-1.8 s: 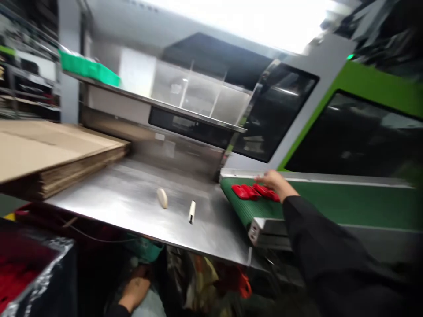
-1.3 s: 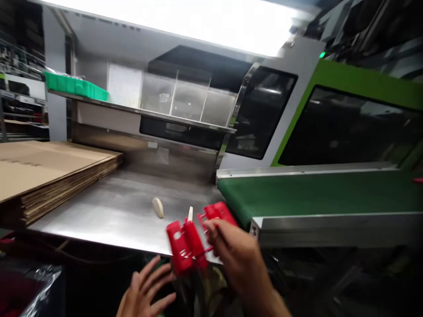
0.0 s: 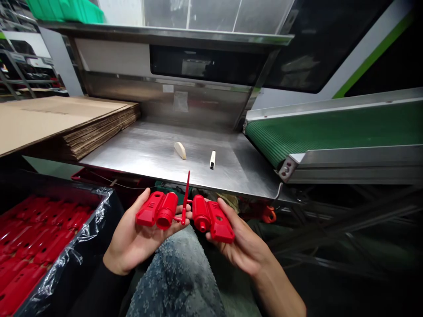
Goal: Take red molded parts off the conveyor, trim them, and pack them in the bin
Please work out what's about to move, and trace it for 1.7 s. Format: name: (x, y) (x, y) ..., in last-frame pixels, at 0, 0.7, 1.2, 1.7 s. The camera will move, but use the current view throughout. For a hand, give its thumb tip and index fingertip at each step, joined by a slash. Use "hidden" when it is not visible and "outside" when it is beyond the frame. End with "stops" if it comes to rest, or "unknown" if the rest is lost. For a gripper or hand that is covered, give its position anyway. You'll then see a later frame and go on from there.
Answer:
red molded plastic housing: (157, 210) (186, 220) (177, 247) (154, 238)
red molded plastic housing: (212, 218) (214, 215) (219, 221) (211, 242)
thin red plastic sprue: (186, 200) (212, 198) (216, 248) (179, 245)
left hand: (154, 190)/(176, 197) (159, 194)/(182, 188) (157, 202)/(192, 202) (152, 204)/(176, 202)
right hand: (216, 201)/(201, 199) (208, 199)/(197, 196) (229, 214)/(219, 202) (237, 238)/(214, 213)

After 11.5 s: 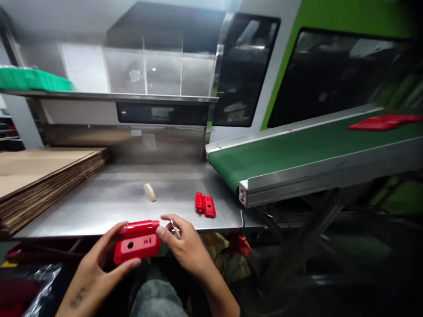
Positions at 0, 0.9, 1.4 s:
red molded plastic housing: (137, 242) (118, 216) (118, 216)
red molded plastic housing: (205, 204) (172, 281) (161, 303)
white-handled trimming knife: (175, 230) (186, 308) (201, 288)
left hand: (135, 252)/(122, 224) (154, 266)/(168, 245) (131, 274)/(157, 256)
right hand: (165, 230)/(165, 222) outside/(183, 246) (169, 310)/(168, 290)

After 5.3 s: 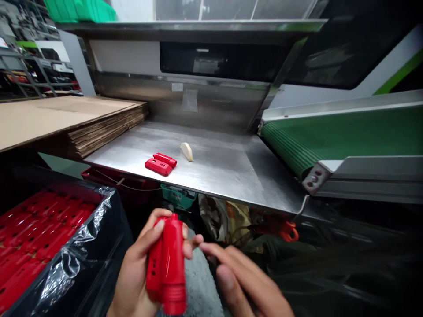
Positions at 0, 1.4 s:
red molded plastic housing: (167, 263) (177, 249)
left hand: (167, 223)/(169, 217) (160, 236)/(169, 205)
right hand: (216, 270)/(208, 233) (193, 243)/(186, 220)

